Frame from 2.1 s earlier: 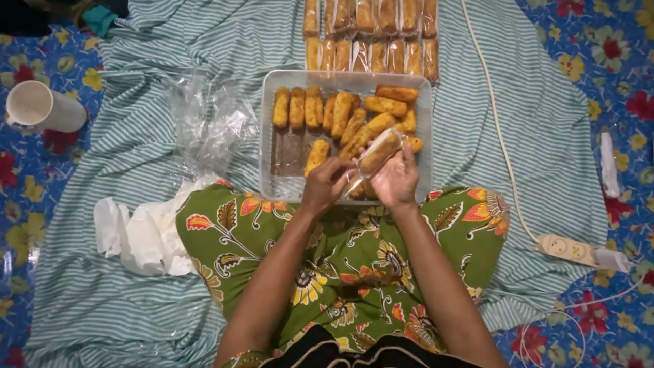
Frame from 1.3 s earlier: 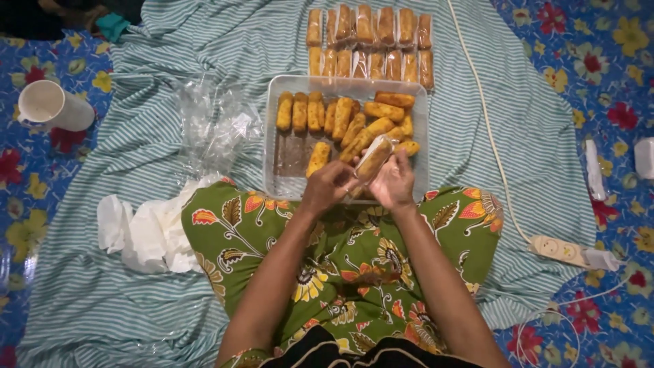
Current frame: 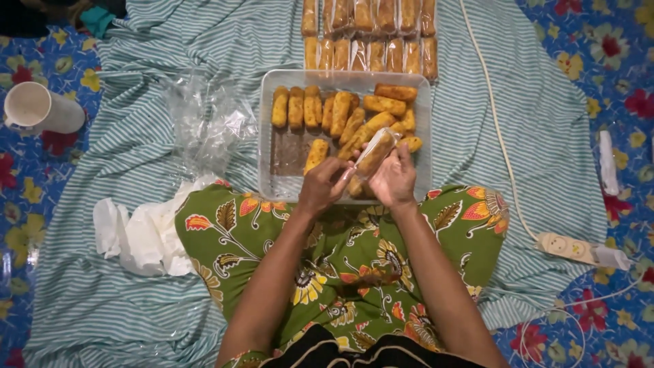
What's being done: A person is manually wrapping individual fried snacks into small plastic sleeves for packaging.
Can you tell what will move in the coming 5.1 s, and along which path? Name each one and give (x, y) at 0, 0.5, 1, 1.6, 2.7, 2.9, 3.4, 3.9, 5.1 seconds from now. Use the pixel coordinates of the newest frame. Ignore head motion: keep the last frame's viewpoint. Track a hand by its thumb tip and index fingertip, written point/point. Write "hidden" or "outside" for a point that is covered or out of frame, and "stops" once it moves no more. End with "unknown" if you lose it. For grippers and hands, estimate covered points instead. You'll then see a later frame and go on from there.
fried snack in a clear plastic sleeve: (375, 154) (378, 157) (432, 153) (457, 163) (456, 177) (456, 184) (466, 201) (486, 206) (473, 190)
left hand: (352, 171)/(351, 168) (358, 188)/(351, 175) (346, 184)/(341, 160) (349, 204)/(353, 201) (306, 208)/(297, 194) (253, 242)/(257, 237) outside/(80, 364) (121, 355)/(131, 348) (222, 209)/(224, 208)
right hand: (406, 142)/(379, 134) (412, 144)/(383, 135) (477, 147)/(444, 137) (503, 162)/(469, 150) (498, 169)/(471, 166) (502, 177)/(474, 172) (512, 194)/(485, 194) (538, 201)/(506, 196) (513, 183)/(484, 181)

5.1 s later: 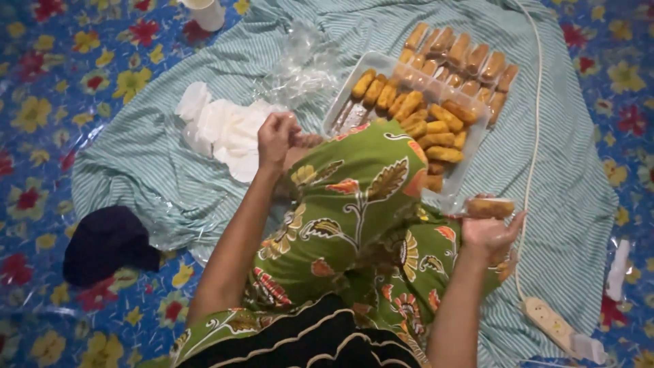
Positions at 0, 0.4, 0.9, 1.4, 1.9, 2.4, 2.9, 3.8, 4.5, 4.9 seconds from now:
fried snack in a clear plastic sleeve: (488, 209) (495, 205) (491, 204) (490, 202) (489, 205) (480, 204) (481, 206) (445, 155) (430, 145) (429, 150)
left hand: (291, 117)/(291, 118) (337, 130)/(342, 126) (254, 144)/(257, 136) (290, 105)/(289, 98) (362, 185)/(361, 169) (364, 189)/(366, 182) (382, 184)/(384, 179) (404, 161)/(407, 158) (403, 150)/(400, 150) (406, 156)/(410, 148)
right hand: (526, 214)/(501, 205) (528, 213)/(504, 203) (524, 209)/(503, 200) (525, 207)/(503, 198) (526, 209)/(502, 198) (516, 210)/(494, 198) (517, 216)/(495, 202) (485, 155)/(462, 138) (468, 144)/(445, 129) (468, 149)/(446, 133)

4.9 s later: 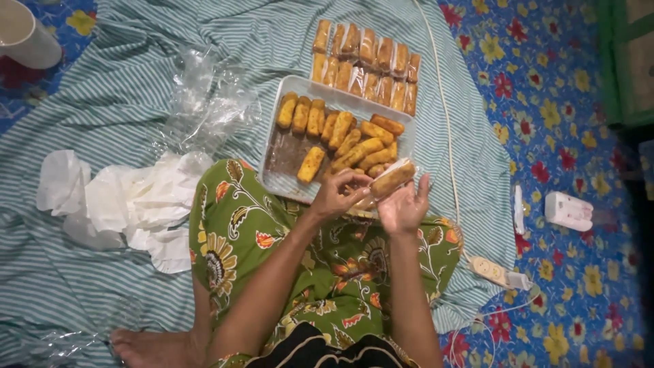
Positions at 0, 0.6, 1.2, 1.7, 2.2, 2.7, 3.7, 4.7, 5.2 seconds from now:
fried snack in a clear plastic sleeve: (391, 180) (398, 189) (406, 189) (407, 184) (410, 182) (412, 184) (406, 187) (401, 177) (400, 179)
left hand: (370, 190)/(370, 179) (371, 206)/(369, 201) (370, 206)/(369, 189) (365, 192)/(360, 185) (378, 204)/(376, 193) (380, 212)/(383, 194) (383, 228)/(391, 203) (375, 200)/(381, 194) (374, 201)/(369, 182)
right hand: (429, 174)/(402, 160) (414, 185)/(403, 174) (406, 197)/(411, 180) (402, 192)/(413, 177) (399, 193)/(415, 174) (400, 196)/(418, 174) (385, 209)/(419, 185) (382, 196)/(415, 173) (377, 198)/(414, 175)

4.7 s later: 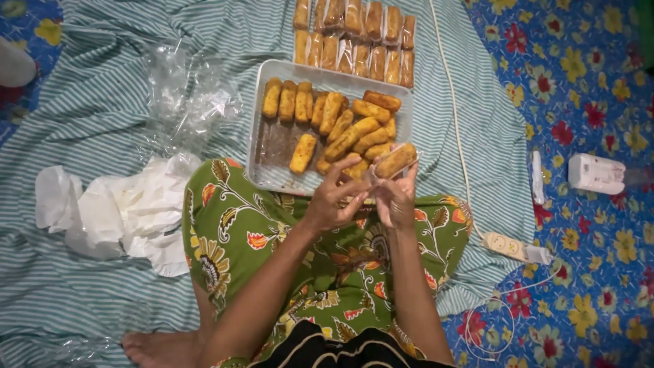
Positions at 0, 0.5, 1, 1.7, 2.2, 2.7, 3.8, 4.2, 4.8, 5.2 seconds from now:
fried snack in a clear plastic sleeve: (394, 162) (393, 164) (391, 170) (389, 175) (387, 172) (395, 168) (395, 170) (398, 173) (413, 169) (400, 171)
left hand: (365, 190)/(371, 183) (364, 192)/(356, 172) (364, 195)/(366, 179) (357, 192)/(361, 193) (358, 191)/(364, 194) (364, 189)/(362, 176) (366, 192)/(370, 190) (374, 205)/(370, 199) (373, 214)/(371, 211) (374, 204)/(371, 194)
right hand: (377, 182)/(412, 154) (372, 185)/(412, 156) (369, 191)/(411, 161) (364, 193)/(413, 163) (365, 190)/(408, 163) (370, 186)/(420, 162) (368, 189)/(418, 166) (371, 188)/(422, 168) (384, 186)/(434, 162) (373, 192)/(419, 160)

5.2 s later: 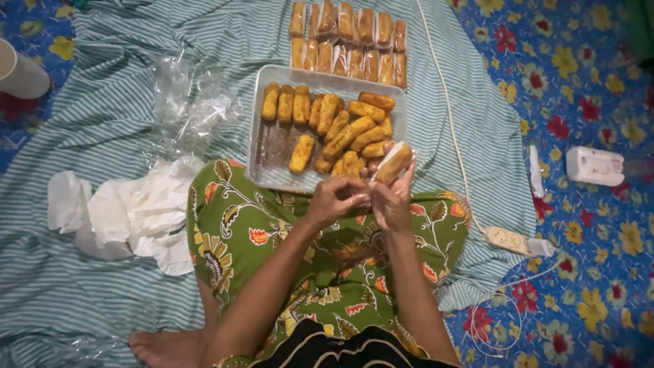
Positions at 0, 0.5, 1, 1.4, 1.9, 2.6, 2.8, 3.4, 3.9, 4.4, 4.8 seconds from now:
fried snack in a clear plastic sleeve: (392, 166) (380, 173) (373, 178) (373, 181) (370, 186) (362, 194) (361, 198) (360, 198) (360, 201) stops
left hand: (368, 198)/(365, 189) (362, 194)/(360, 194) (359, 188)/(355, 195) (356, 188)/(353, 197) (358, 189)/(352, 193) (350, 180)/(353, 170) (352, 183)/(353, 178) (345, 180)/(351, 177) (341, 191)/(354, 182) (343, 193)/(356, 188) (344, 193)/(354, 190)
right hand: (367, 186)/(410, 155) (386, 171)/(381, 162) (377, 177)/(373, 172) (373, 181)/(370, 169) (371, 192)/(376, 174) (358, 217)/(366, 188) (354, 222)/(362, 189) (352, 220)/(358, 190) (349, 222)/(355, 200) (351, 228)/(356, 195) (350, 227)/(354, 193)

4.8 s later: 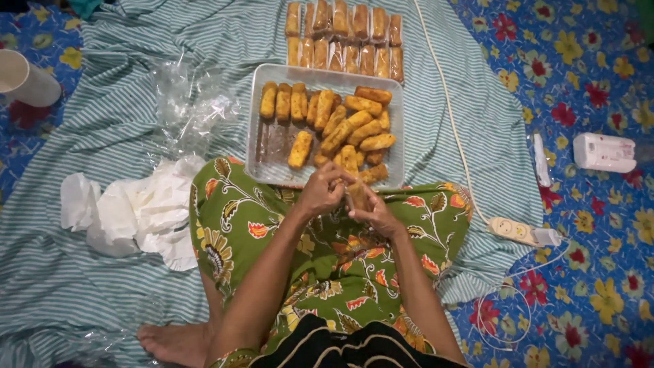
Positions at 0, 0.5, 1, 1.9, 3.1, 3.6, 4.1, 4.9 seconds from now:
left hand: (341, 185)/(351, 181) (340, 183)/(349, 179) (340, 181)/(350, 177) (350, 185)/(352, 179) (348, 185)/(347, 180) (343, 166)/(339, 163) (341, 169)/(336, 169) (348, 180)/(347, 176)

